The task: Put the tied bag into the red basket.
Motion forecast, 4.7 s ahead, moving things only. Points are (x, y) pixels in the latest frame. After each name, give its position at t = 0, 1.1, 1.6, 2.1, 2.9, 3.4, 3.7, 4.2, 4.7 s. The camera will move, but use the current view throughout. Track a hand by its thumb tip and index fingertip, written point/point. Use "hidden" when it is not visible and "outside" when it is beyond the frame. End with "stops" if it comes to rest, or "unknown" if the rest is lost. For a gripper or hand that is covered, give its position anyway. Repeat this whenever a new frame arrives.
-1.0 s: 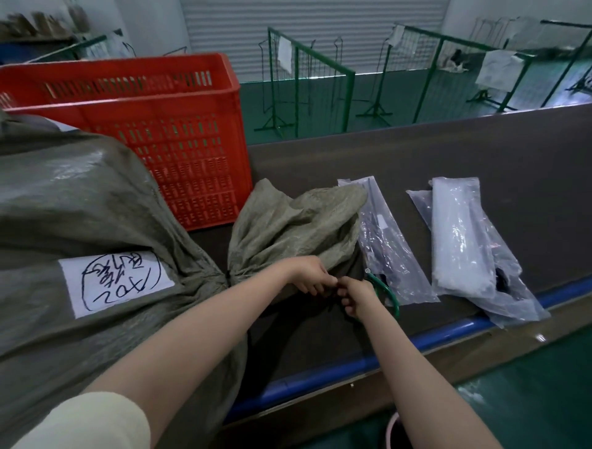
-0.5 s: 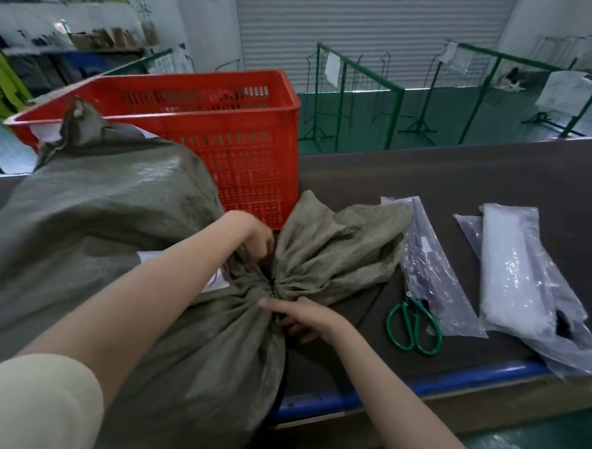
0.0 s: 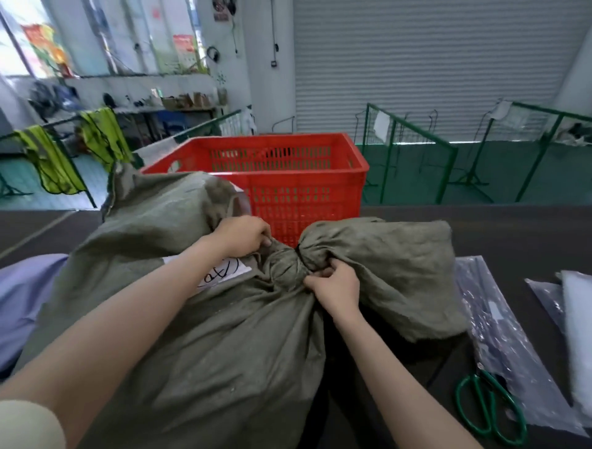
gray-green woven bag with white label: (227, 305) (215, 240) (204, 127) (209, 60) (229, 52) (262, 108) (262, 127) (262, 165) (269, 172)
left hand: (264, 235)/(268, 240) (124, 102)/(138, 106) outside outside outside outside (207, 32)/(211, 36) (212, 121)/(217, 125) (240, 157)/(238, 160)
right hand: (305, 280)/(311, 277) (223, 140)/(231, 143) outside outside outside outside (281, 9)/(282, 5) (270, 109)/(269, 107) (282, 153)/(284, 143)

